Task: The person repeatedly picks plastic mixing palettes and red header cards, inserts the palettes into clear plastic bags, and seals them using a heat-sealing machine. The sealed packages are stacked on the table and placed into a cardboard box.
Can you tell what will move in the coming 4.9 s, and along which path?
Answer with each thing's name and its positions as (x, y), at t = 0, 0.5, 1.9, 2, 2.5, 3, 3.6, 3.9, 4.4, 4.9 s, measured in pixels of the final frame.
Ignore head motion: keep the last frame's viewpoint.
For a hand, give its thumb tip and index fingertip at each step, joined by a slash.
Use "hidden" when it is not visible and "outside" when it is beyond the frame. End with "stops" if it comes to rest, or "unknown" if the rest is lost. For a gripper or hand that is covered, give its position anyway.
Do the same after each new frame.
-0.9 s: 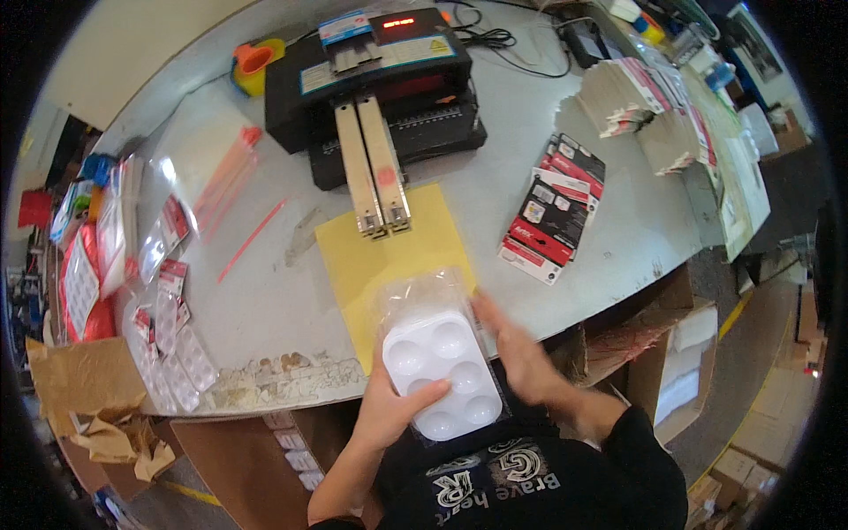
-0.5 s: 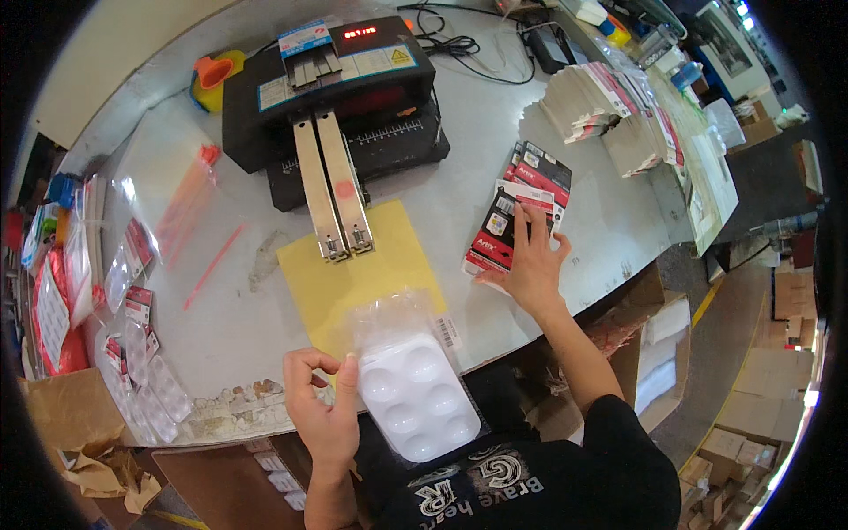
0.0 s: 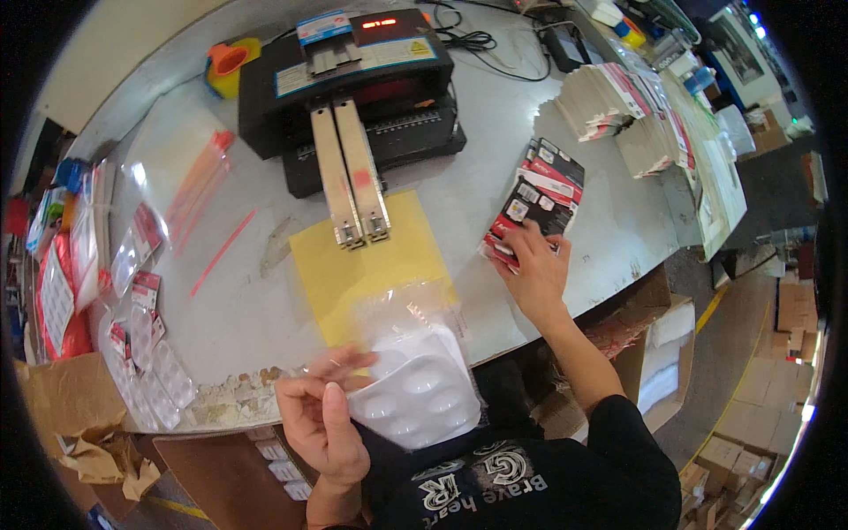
white mixing palette in clear bag: (415, 401) (425, 414) (408, 418) (418, 445) (384, 315) (270, 346) stops
red Artix header card: (526, 223) (427, 315) (379, 321) (387, 345) (350, 234) (232, 292) (219, 305) stops
white mixing palette in clear bag: (427, 355) (427, 355) (427, 355) (427, 355) (427, 355) (427, 355) (428, 354) (422, 440) (418, 420) (422, 451)
red Artix header card: hidden (514, 230) (514, 230) (514, 230) (514, 230) (521, 229) (531, 222) (532, 301) (448, 290) (542, 198)
left hand: (338, 381)/(333, 383) (386, 366)/(405, 352) (333, 368)/(354, 373) (337, 378)/(357, 388) (325, 263)/(338, 285) (221, 321)/(223, 322) (369, 388)/(353, 396) (390, 385)/(391, 372) (389, 378)/(409, 370) (380, 399)/(405, 388)
right hand: (492, 268)/(516, 225) (421, 340)/(428, 296) (460, 351)/(463, 368) (462, 359)/(474, 374) (408, 243)/(404, 258) (537, 208)/(546, 198) (516, 251)/(539, 207) (527, 320)/(529, 253) (476, 288)/(472, 248) (544, 206)/(554, 182)

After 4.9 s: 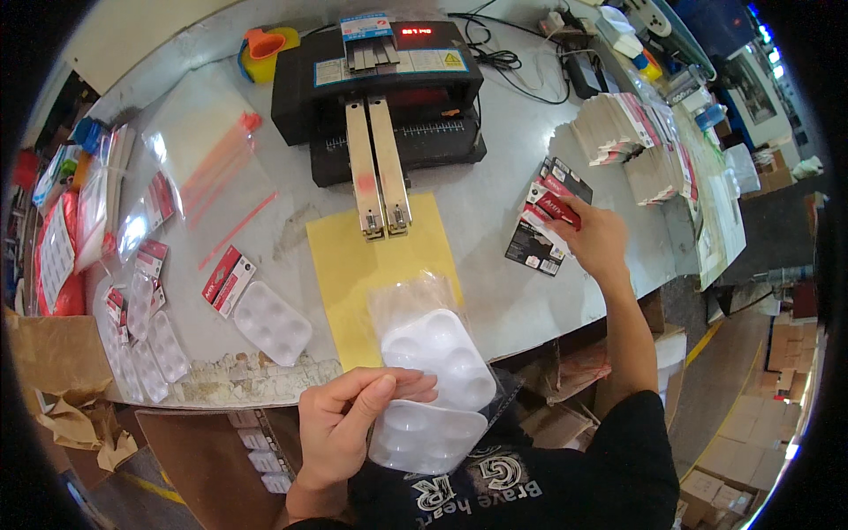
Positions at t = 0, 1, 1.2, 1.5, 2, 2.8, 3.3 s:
white mixing palette in clear bag: (427, 435) (429, 419) (435, 419) (408, 406) (409, 410) (395, 305) (227, 341)
red Artix header card: (553, 212) (447, 341) (453, 346) (390, 315) (392, 318) (371, 225) (195, 298)
left hand: (389, 381)/(413, 374) (403, 369)/(409, 367) (401, 372)/(405, 367) (337, 356)/(359, 358) (342, 357)/(357, 352) (341, 251)/(349, 272) (247, 335)/(226, 330)
right hand: (552, 221)/(564, 200) (447, 348)/(445, 322) (453, 347)/(450, 308) (464, 339)/(460, 346) (468, 343)/(461, 350) (420, 238)/(417, 249) (525, 247)/(556, 193)

